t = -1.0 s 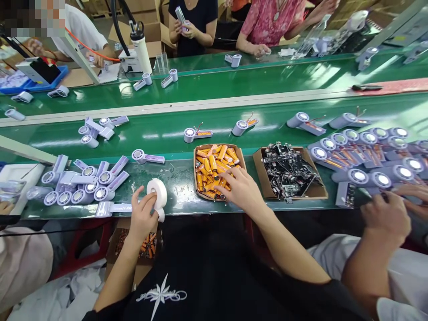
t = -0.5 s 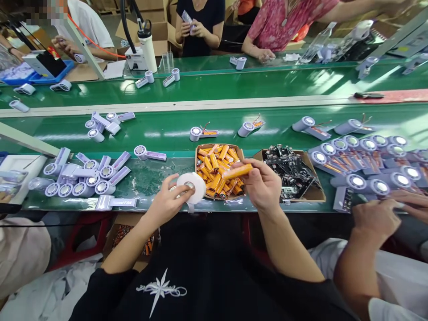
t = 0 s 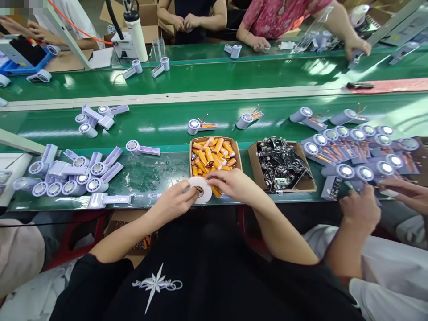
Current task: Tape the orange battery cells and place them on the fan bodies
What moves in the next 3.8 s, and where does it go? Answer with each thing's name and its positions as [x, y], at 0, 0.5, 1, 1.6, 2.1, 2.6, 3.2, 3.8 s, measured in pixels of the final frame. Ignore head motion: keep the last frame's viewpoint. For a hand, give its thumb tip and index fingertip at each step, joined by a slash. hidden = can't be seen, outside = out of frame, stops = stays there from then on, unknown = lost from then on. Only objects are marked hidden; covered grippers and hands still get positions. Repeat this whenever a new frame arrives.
white tape roll: [199, 190] [188, 197] [192, 191] [168, 160] [168, 160] [168, 160] [168, 160] [181, 173]
orange battery cell: [215, 181] [231, 163] [218, 174] [241, 167] [238, 154] [183, 128] [186, 128] [209, 122]
lavender fan body: [142, 148] [142, 148] [142, 148] [142, 149] [170, 126] [178, 130] [181, 127] [202, 122]
left hand: [191, 196]/[200, 193] [192, 204]/[196, 193] [192, 203]/[199, 196] [152, 162]/[152, 159] [165, 133]/[168, 134] [179, 126]/[179, 127] [179, 125]/[181, 119] [174, 178]/[179, 174]
right hand: [209, 179]/[206, 178] [224, 171]/[234, 156] [208, 179]/[218, 165] [233, 174]/[246, 161] [231, 164]/[244, 149] [184, 128]/[181, 123] [187, 131]/[184, 129] [186, 195]/[190, 202]

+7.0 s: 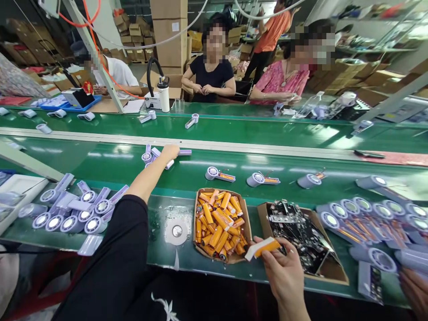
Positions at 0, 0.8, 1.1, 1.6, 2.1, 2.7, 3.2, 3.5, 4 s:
white tape roll: [177, 231] [177, 231] [177, 231] [177, 231] [177, 231] [178, 239] [180, 232] [180, 235] [184, 234]
orange battery cell: [266, 248] [209, 172] [204, 172] [202, 181] [207, 180] [233, 194] stops
orange battery cell: hidden hidden hidden hidden hidden hidden [212, 203] [214, 218] [202, 232]
lavender fan body: hidden [196, 180] [195, 181] [195, 181] [200, 180] [225, 193] stops
right hand: [265, 249]/[276, 243] [208, 177]/[215, 165] [204, 174]/[206, 167] [208, 184]/[205, 177] [216, 177]/[214, 175] [185, 276]/[184, 274] [219, 215]/[203, 211] [205, 224]/[204, 213] [191, 239]/[195, 232]

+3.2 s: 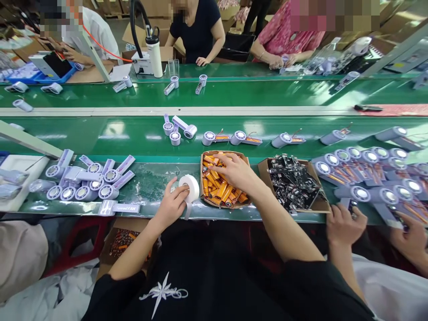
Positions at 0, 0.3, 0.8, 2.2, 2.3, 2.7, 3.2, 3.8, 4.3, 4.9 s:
white tape roll: [189, 188] [189, 191] [193, 189] [177, 195] [177, 195] [177, 195] [177, 195] [177, 195] [177, 195] [189, 188]
orange battery cell: [217, 161] [219, 171] [211, 182] [238, 152] [230, 145] [197, 140] [176, 141] [195, 140] [216, 138] [216, 138]
lavender fan body: [168, 126] [168, 126] [168, 126] [188, 152] [181, 149] [171, 147] [174, 149] [176, 148] [180, 142] [191, 142]
left hand: [182, 197]/[191, 194] [181, 197]/[192, 195] [186, 194]/[192, 193] [180, 155]/[184, 156] [177, 152]/[179, 153] [170, 153]/[173, 153] [175, 144]/[175, 145] [179, 140]/[179, 140] [180, 148]/[179, 142] [180, 194]/[187, 192]
right hand: [224, 171]/[208, 170] [212, 176]/[210, 169] [201, 190]/[203, 185] [228, 168]/[237, 155] [220, 163]/[227, 149] [194, 149]/[196, 139] [178, 146]/[178, 141] [181, 154]/[181, 148] [197, 154]/[193, 149] [192, 216]/[190, 217]

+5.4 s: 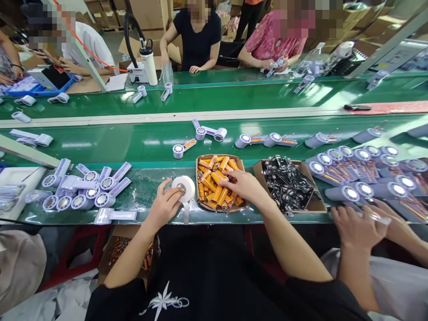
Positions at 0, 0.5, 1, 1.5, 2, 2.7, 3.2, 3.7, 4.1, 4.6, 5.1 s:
white tape roll: [183, 188] [193, 188] [193, 191] [197, 190] [195, 190] [192, 195] [168, 195] [211, 187] [212, 171] [224, 188] [183, 190]
orange battery cell: hidden hidden hidden hidden hidden hidden [224, 177] [225, 191] [243, 177] [240, 184] [320, 155]
left hand: [178, 198]/[184, 194] [188, 197]/[196, 194] [187, 199]/[196, 195] [188, 199]/[197, 196] [188, 199]/[197, 197] [185, 204]/[193, 202] [176, 202]/[173, 193] [213, 187]/[215, 187] [214, 181]/[212, 177] [212, 190]/[219, 193] [186, 205]/[185, 197]
right hand: [221, 179]/[223, 175] [227, 181]/[221, 174] [219, 172]/[219, 174] [220, 174]/[218, 172] [220, 179]/[216, 176] [210, 185]/[204, 181] [216, 180]/[216, 171] [224, 195]/[218, 187] [240, 183]/[236, 173] [238, 188]/[232, 178] [297, 163]/[290, 154]

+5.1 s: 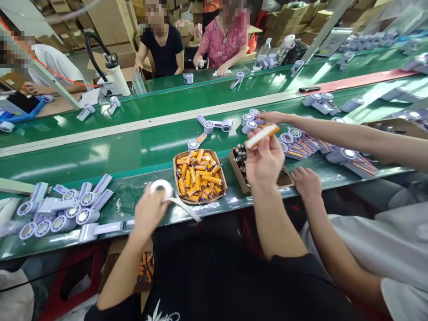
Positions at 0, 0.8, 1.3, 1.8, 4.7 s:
white tape roll: [161, 191] [151, 179] [151, 179] [151, 179] hidden
orange battery cell: [263, 136] [268, 151] [271, 158] [282, 155] [167, 144]
lavender fan body: [206, 124] [206, 124] [212, 122] [221, 116] hidden
lavender fan body: [223, 125] [238, 108] [245, 98] [244, 101] hidden
left hand: [168, 206]/[168, 198] [227, 118]/[227, 121] [236, 125]/[230, 111] [238, 125]/[233, 120] unknown
right hand: [246, 146]/[244, 139] [250, 199]/[252, 183] [306, 160]/[297, 169] [252, 200]/[247, 189] [177, 150]/[176, 147]

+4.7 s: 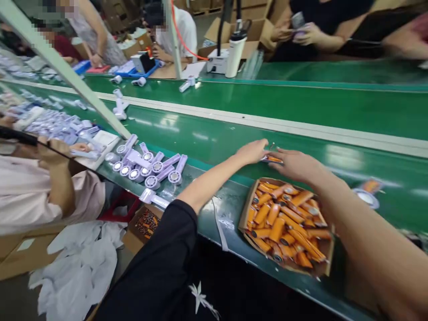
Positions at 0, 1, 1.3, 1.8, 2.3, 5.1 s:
orange battery cell: [274, 160] [370, 218] stops
right hand: [268, 165]/[267, 159] [224, 253]/[224, 254] [225, 248]/[225, 243] [223, 261]/[230, 273] [262, 196]/[260, 190] unknown

